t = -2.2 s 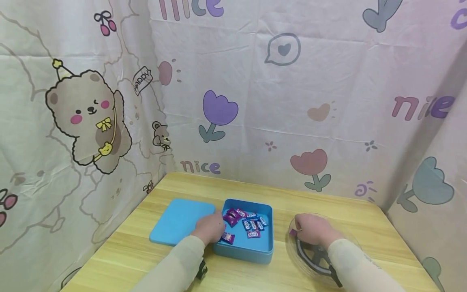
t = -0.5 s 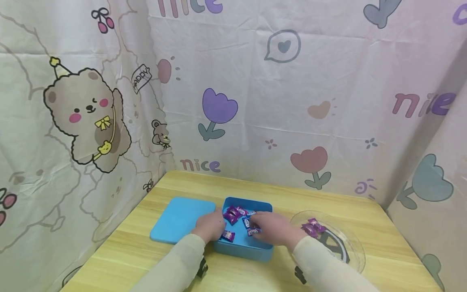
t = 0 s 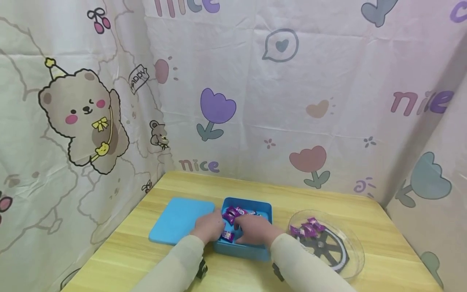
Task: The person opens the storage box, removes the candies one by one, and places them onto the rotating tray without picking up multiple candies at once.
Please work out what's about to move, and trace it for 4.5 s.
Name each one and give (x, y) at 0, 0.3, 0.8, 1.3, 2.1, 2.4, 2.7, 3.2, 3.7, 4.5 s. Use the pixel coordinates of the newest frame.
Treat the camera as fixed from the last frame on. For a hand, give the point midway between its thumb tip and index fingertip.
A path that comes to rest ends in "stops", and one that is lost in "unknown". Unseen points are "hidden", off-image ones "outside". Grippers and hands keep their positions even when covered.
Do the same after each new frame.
purple wrapped candy: (227, 236) (227, 236) (226, 235) (227, 232) (259, 212) (270, 214) (284, 223) (293, 234) (294, 238) hidden
right hand: (230, 240) (224, 239) (221, 238) (223, 236) (253, 220) (269, 221) (285, 229) (299, 242) (297, 244) (265, 227)

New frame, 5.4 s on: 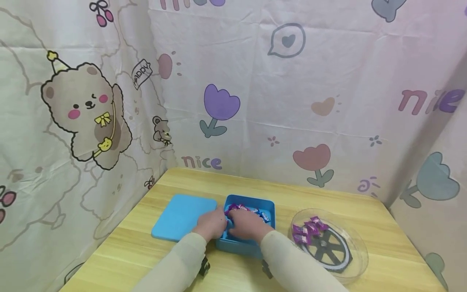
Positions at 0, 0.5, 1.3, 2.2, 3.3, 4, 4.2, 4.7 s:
pink and white wrapped candy: hidden hidden hidden (253, 214) hidden (300, 222) stops
right hand: (223, 227) (215, 226) (221, 231) (248, 222) (302, 217) (292, 212) (288, 211) (270, 213)

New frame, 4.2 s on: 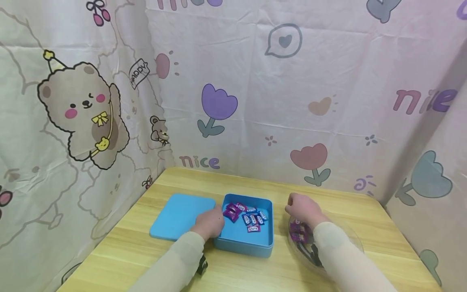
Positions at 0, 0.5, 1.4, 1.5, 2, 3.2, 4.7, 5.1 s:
pink and white wrapped candy: (253, 228) (253, 228) (253, 228) (253, 228) (253, 228) (251, 229) (267, 206) (291, 207)
right hand: (285, 210) (268, 212) (246, 225) (245, 226) (245, 229) (248, 232) (266, 211) (290, 212)

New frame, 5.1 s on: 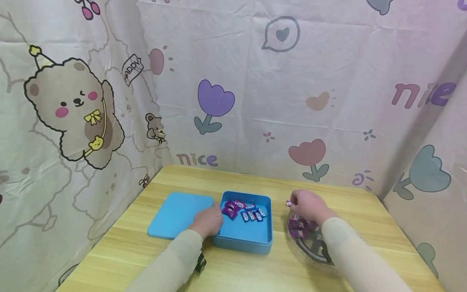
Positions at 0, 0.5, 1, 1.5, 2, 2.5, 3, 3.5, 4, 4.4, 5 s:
pink and white wrapped candy: (290, 204) (314, 208) (322, 214) (322, 216) stops
right hand: (289, 209) (315, 215) (324, 219) (325, 218) (302, 211) (274, 207) (246, 216) (240, 223) (240, 226) (240, 230) (244, 223)

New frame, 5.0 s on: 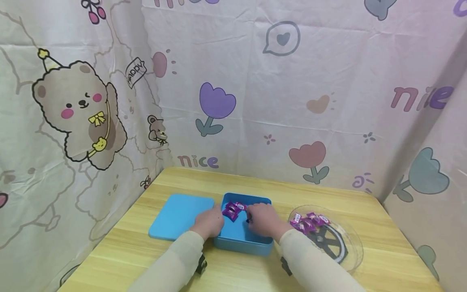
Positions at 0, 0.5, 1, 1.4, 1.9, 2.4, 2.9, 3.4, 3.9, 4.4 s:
blue and white wrapped candy: (249, 217) (272, 205) (303, 208) (324, 212) hidden hidden hidden (339, 230) stops
right hand: (245, 224) (267, 212) (302, 216) (324, 222) (333, 227) (332, 228) (303, 222) (274, 218) (248, 219) (245, 219)

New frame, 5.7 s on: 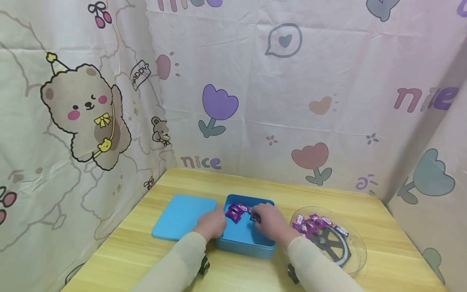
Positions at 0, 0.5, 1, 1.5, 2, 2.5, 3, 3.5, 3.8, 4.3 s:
blue and white wrapped candy: (255, 216) (281, 213) (307, 217) (322, 226) (329, 230) (331, 231) stops
right hand: (248, 221) (275, 216) (304, 222) (320, 229) (327, 233) (323, 229) (293, 219) (265, 216) (254, 219) (252, 222)

